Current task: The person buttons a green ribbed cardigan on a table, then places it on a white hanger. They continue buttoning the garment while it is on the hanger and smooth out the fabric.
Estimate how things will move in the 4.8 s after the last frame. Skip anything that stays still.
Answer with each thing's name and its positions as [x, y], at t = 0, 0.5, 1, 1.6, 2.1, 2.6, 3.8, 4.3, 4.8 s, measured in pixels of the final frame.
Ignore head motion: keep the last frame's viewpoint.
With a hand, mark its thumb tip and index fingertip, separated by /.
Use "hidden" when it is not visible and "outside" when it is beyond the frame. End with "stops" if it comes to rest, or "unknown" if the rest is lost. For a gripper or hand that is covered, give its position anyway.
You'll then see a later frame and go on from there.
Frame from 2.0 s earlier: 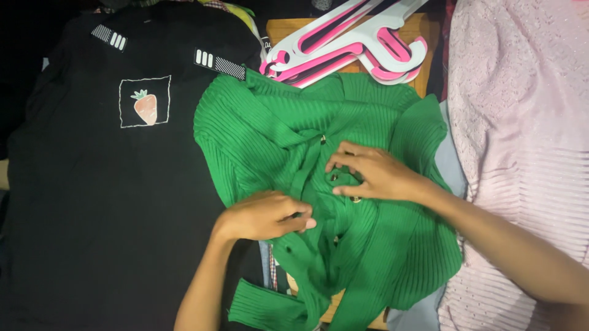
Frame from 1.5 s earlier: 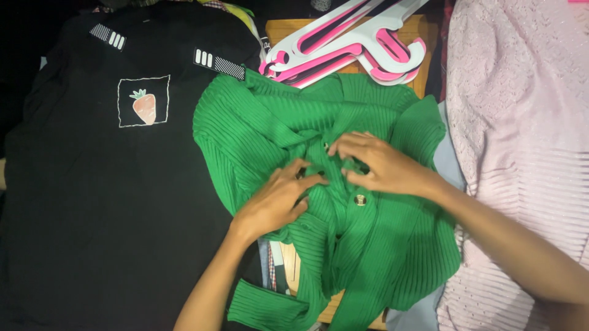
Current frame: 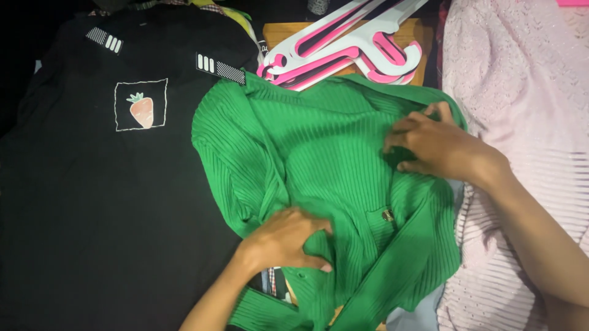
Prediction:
green ribbed cardigan: [331, 193] [332, 192] [328, 198] [328, 198] [328, 198] [328, 198] [334, 204] stops
white plastic hanger: [345, 40] [345, 40] [344, 38] [347, 36] [387, 32] [448, 153] [415, 106] [367, 108] [359, 105]
left hand: [328, 274]/[328, 235] [343, 238]/[335, 239] [306, 169]/[286, 132] [297, 171]/[263, 129] [297, 171]/[262, 129] [289, 160]/[254, 126] [253, 174]/[229, 117] [254, 187]/[237, 132] [268, 193]/[261, 139]
right hand: [399, 173]/[388, 155] [386, 147]/[384, 142] [402, 88]/[395, 64] [383, 66]/[378, 57] [383, 75]/[378, 73] [472, 57]/[473, 53] [443, 110]/[445, 69] [386, 113]/[379, 73] [379, 109]/[372, 70]

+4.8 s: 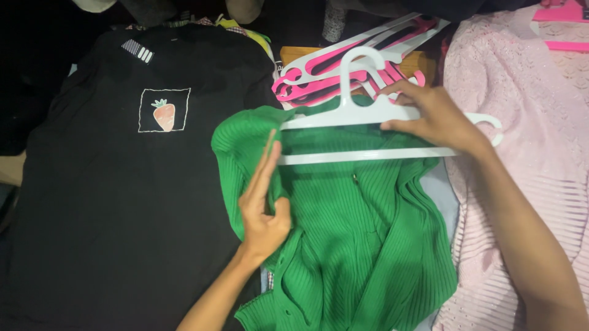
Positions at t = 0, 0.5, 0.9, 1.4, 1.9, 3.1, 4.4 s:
white plastic hanger: [366, 124] [366, 115] [370, 112] [361, 125] [351, 129] [299, 90] [323, 133]
left hand: [277, 197]/[277, 145] [303, 200]/[304, 163] [251, 156]/[232, 143] [225, 147]/[233, 158] [253, 151]/[248, 140] [235, 148]/[233, 148] [240, 157]/[226, 161]
right hand: [384, 129]/[380, 93] [387, 119]/[386, 78] [391, 116]/[393, 77] [384, 131]/[383, 92] [377, 129]/[378, 95] [401, 109]/[406, 106] [436, 106]/[419, 70]

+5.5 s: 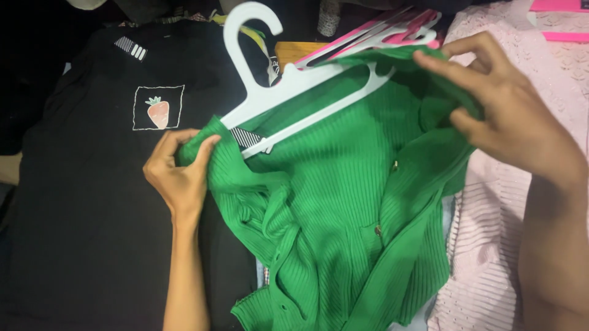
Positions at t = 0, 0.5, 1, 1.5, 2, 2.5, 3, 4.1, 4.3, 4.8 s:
green ribbed cardigan: [336, 193] [322, 193] [323, 204] [326, 207] [324, 219] [320, 219] [321, 220] [320, 181] [317, 192] [311, 193]
white plastic hanger: [281, 101] [286, 86] [285, 99] [275, 113] [259, 135] [262, 131] [263, 130] [271, 60] [272, 80] [269, 82]
stack of pink and white hangers: [373, 39] [373, 39] [373, 39] [373, 39] [373, 39] [350, 66] [354, 62] [377, 47] stops
left hand: [216, 133]/[201, 136] [227, 97]/[208, 96] [234, 111]/[223, 108] [211, 131]/[204, 125] [191, 152]/[174, 139] [199, 144]/[184, 133] [195, 144]/[180, 131] [208, 94]/[192, 88] [204, 98]/[193, 89] [293, 197]/[287, 173]
right hand: [463, 114]/[417, 55] [364, 153]/[329, 111] [355, 170]/[331, 155] [356, 171]/[335, 162] [352, 159]/[345, 171] [381, 132]/[367, 114] [385, 113]/[381, 116] [430, 64]/[442, 54] [401, 88]/[401, 76] [343, 181]/[332, 161]

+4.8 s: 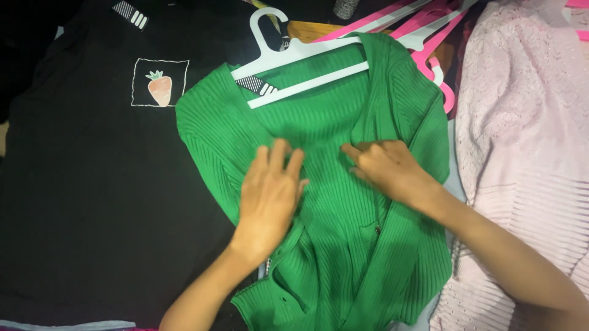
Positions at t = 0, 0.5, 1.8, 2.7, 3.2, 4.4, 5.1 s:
left hand: [304, 184]/[300, 159] [254, 168]/[258, 157] [315, 194]/[291, 191] [332, 195]/[329, 193] [310, 155]/[310, 158] [324, 154]/[320, 156] [333, 161]/[331, 150]
right hand: [354, 171]/[345, 150] [364, 151]/[358, 135] [343, 153]/[332, 148] [343, 153]/[335, 147] [342, 152]/[332, 145] [335, 153]/[333, 145] [336, 153]/[334, 145]

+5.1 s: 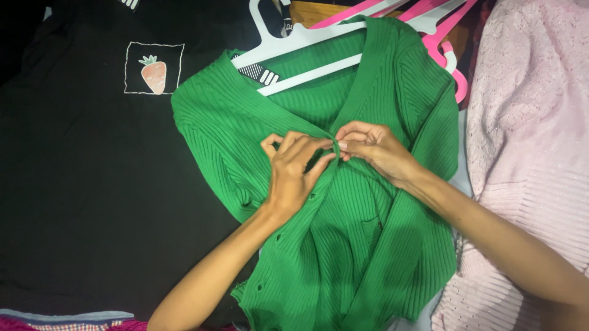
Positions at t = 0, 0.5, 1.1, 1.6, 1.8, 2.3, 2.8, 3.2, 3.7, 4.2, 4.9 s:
left hand: [336, 156]/[334, 144] [337, 155]/[334, 146] [336, 157]/[332, 146] [334, 157]/[330, 144] [335, 156]/[330, 145] [332, 158]/[328, 145] [332, 153]/[326, 148] [334, 155]/[331, 138] [343, 182]/[335, 172] [337, 204]/[331, 192] [333, 213]/[322, 213]
right hand: [339, 146]/[337, 138] [338, 150]/[335, 140] [337, 160]/[335, 146] [336, 156]/[339, 145] [336, 154]/[337, 143] [340, 153]/[335, 145] [341, 152]/[336, 143] [350, 136]/[345, 125] [357, 125]/[353, 111] [357, 175]/[357, 171] [361, 191]/[359, 175]

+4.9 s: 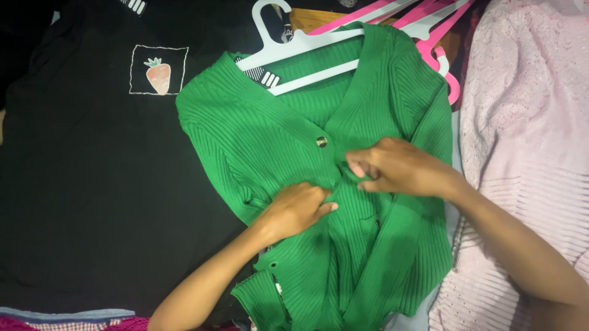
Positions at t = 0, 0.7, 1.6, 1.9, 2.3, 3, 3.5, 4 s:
left hand: [333, 211]/[322, 211] [326, 196]/[318, 189] [328, 199]/[325, 186] [324, 176]/[335, 179] [330, 179]/[334, 173] [338, 187]/[337, 175] stops
right hand: [361, 189]/[358, 173] [348, 196]/[343, 181] [346, 198]/[342, 185] [345, 193]/[342, 178] [346, 190]/[344, 179] [336, 170]/[340, 178] [343, 180]/[343, 177] [344, 181]/[347, 175]

